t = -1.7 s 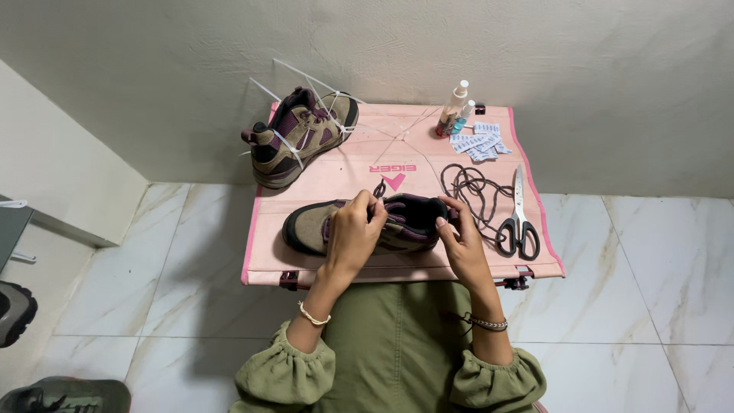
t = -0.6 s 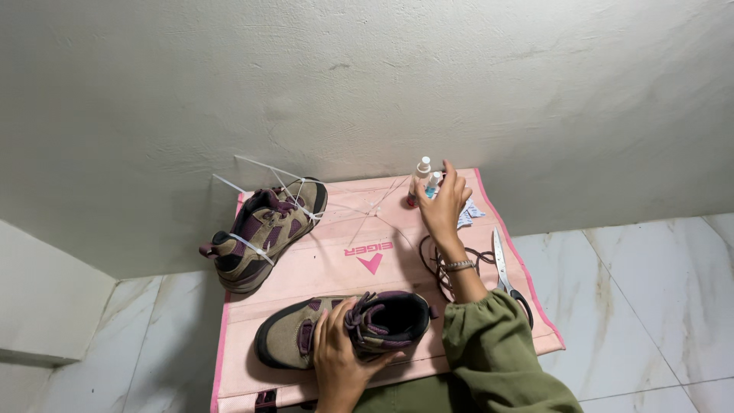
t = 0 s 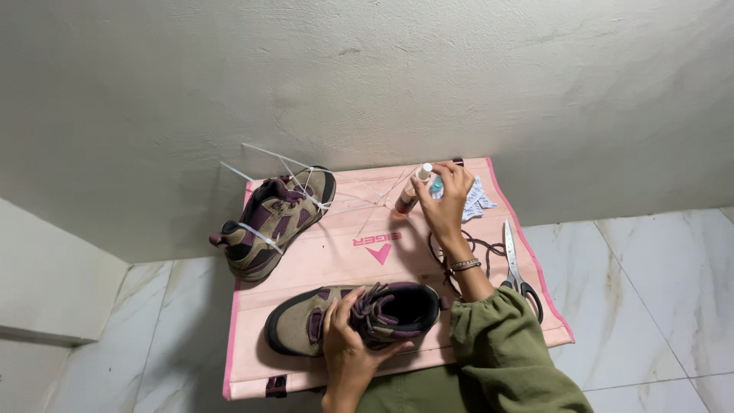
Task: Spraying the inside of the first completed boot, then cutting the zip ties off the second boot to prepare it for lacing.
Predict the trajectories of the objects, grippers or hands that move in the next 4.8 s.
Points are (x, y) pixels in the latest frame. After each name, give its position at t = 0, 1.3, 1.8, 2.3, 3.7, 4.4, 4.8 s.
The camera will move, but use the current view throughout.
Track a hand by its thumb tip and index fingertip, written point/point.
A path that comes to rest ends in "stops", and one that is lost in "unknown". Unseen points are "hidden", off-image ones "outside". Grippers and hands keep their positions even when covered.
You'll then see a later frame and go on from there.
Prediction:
tan and purple laced hiking boot: (353, 319) (348, 337) stops
spray bottle with red-orange base: (413, 192) (434, 323) (441, 327) (448, 331) (468, 377) (452, 323) (452, 309)
left hand: (414, 347)/(353, 303) (408, 370)/(364, 313) stops
right hand: (415, 185)/(430, 176) (437, 353)/(419, 316) (445, 351)/(429, 326) (452, 350)/(434, 324) (485, 376)/(454, 320) (428, 332)/(445, 341) (429, 317)/(444, 329)

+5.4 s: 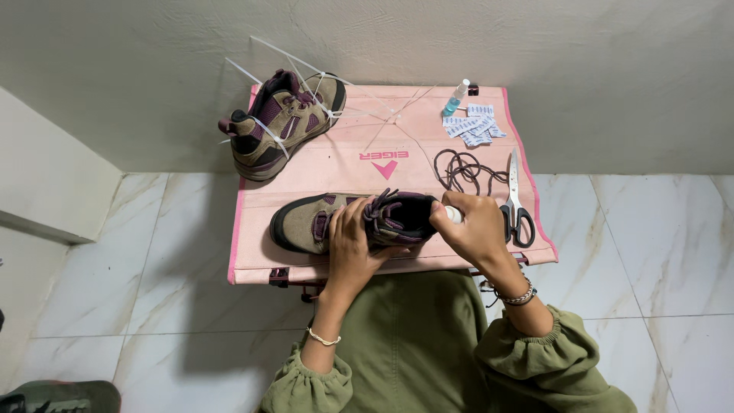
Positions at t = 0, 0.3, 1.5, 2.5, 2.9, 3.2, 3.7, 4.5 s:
spray bottle with red-orange base: (452, 215) (453, 215) (519, 226) (448, 203) (449, 204) (456, 202) (476, 143) (445, 52)
right hand: (435, 214)/(449, 229) (435, 213)/(447, 226) (587, 183)/(542, 230) (429, 202)/(444, 195) (429, 204)/(444, 199) (436, 199)/(449, 194) (470, 148)/(490, 122) (438, 75)/(455, 37)

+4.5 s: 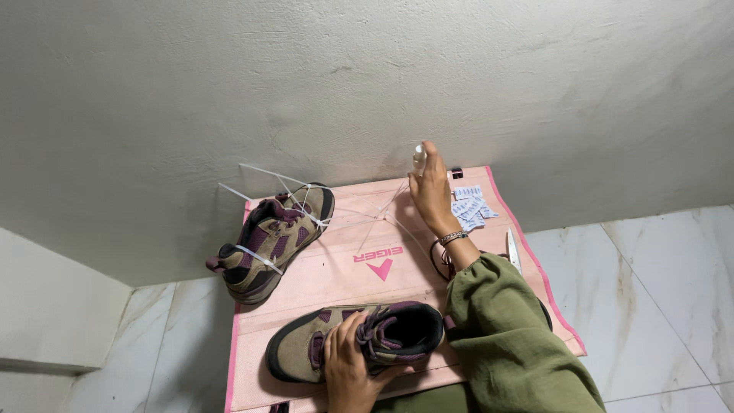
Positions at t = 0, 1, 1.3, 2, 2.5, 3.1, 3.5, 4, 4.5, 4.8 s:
spray bottle with red-orange base: (419, 163) (431, 197) (426, 189) stops
small white silica gel packet: hidden hidden hidden hidden hidden hidden hidden hidden (459, 217) (424, 320)
left hand: (414, 373)/(363, 321) (414, 381)/(362, 329) (414, 380)/(364, 329) (412, 376)/(363, 326) (411, 376)/(364, 327) (411, 378)/(362, 326) (411, 378)/(363, 327) (414, 376)/(363, 328) (413, 380)/(363, 329) (413, 388)/(363, 330)
right hand: (417, 181)/(425, 150) (441, 200)/(465, 168) (432, 186)/(436, 178) (423, 169)/(427, 158) (419, 177)/(425, 167) (419, 178)/(427, 161) (427, 178)/(441, 152) (452, 219)/(465, 219) (463, 232)/(462, 217) (436, 329)/(429, 313)

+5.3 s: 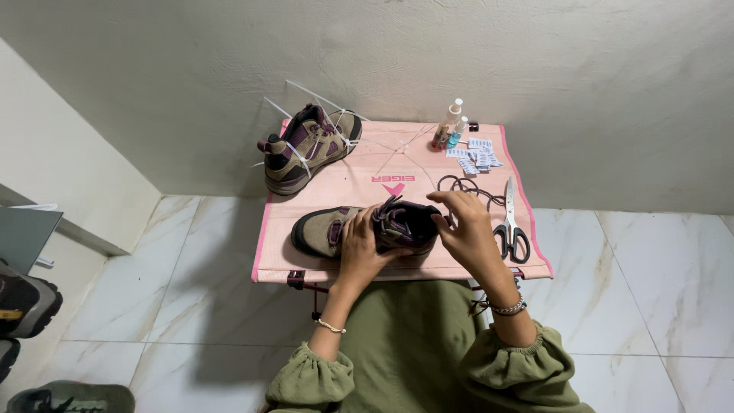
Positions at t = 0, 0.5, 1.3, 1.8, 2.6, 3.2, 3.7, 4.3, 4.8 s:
tan and purple laced hiking boot: (367, 231) (369, 209) (428, 224) (446, 180) (404, 133) (402, 136) (406, 139) (419, 144) (414, 140)
left hand: (413, 261)/(380, 212) (370, 217)/(334, 186) (418, 222)/(399, 180) (379, 214)/(380, 202) (372, 215)/(371, 205) (375, 219)/(375, 208) (383, 219)/(384, 207) stops
right hand: (436, 224)/(430, 205) (427, 246)/(439, 189) (438, 250)/(473, 215) (446, 201)/(492, 188) (391, 157)/(430, 151) (385, 162)/(431, 147) (389, 174)/(435, 144) (413, 170)/(454, 142) (422, 165)/(453, 133)

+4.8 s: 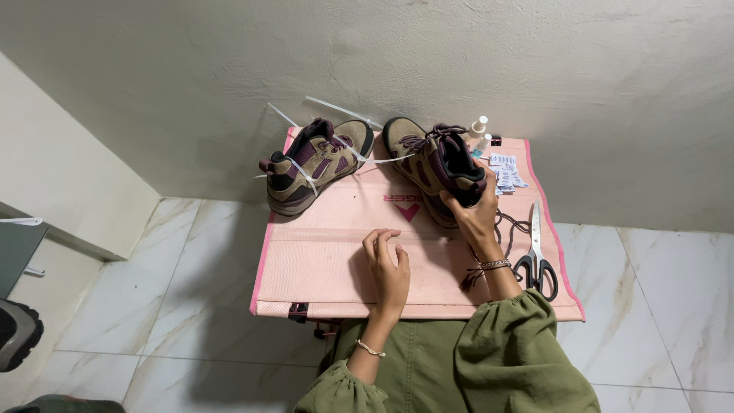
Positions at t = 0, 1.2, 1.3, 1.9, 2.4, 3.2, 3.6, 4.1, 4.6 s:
tan and purple laced hiking boot: (434, 168) (428, 164) (429, 164) (427, 161) (418, 157) (376, 136) (378, 136) (377, 146) (377, 146)
tan and purple hiking boot with zip ties: (318, 164) (317, 158) (314, 157) (296, 199) (314, 218) (305, 211) (329, 218) (366, 224) (382, 251)
left hand: (400, 256)/(400, 242) (328, 182)/(279, 168) (327, 181)/(278, 166) (292, 205)/(238, 185) (286, 213)/(253, 198) (270, 210)/(239, 199) (302, 222)/(266, 203) (346, 247)/(311, 222) (375, 297)/(337, 262)
right hand: (442, 196)/(479, 162) (429, 197)/(476, 163) (429, 197)/(476, 163) (430, 193)/(473, 163) (428, 185)/(466, 157) (394, 152)/(433, 118) (398, 159)/(416, 118) (425, 172)/(448, 143) (449, 259)/(447, 231)

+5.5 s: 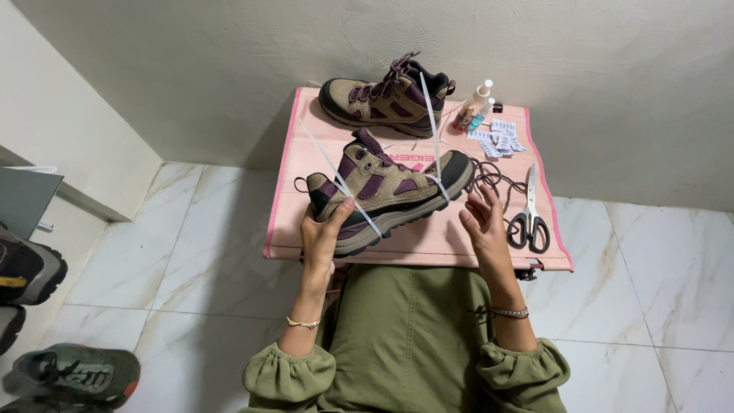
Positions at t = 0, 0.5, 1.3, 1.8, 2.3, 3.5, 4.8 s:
tan and purple hiking boot with zip ties: (387, 192) (398, 208) (407, 213) (405, 202) (406, 203) (400, 204) (403, 189)
left hand: (367, 202)/(343, 199) (371, 216)/(341, 213) (396, 207)/(360, 179) (405, 216)/(343, 167) (405, 219)/(346, 169) (402, 226)/(344, 171) (406, 194)/(343, 159)
right hand: (465, 217)/(486, 192) (466, 211)/(475, 196) (431, 246)/(414, 208) (423, 229)/(412, 205) (421, 223)/(409, 200) (421, 235)/(424, 228) (437, 204)/(490, 164)

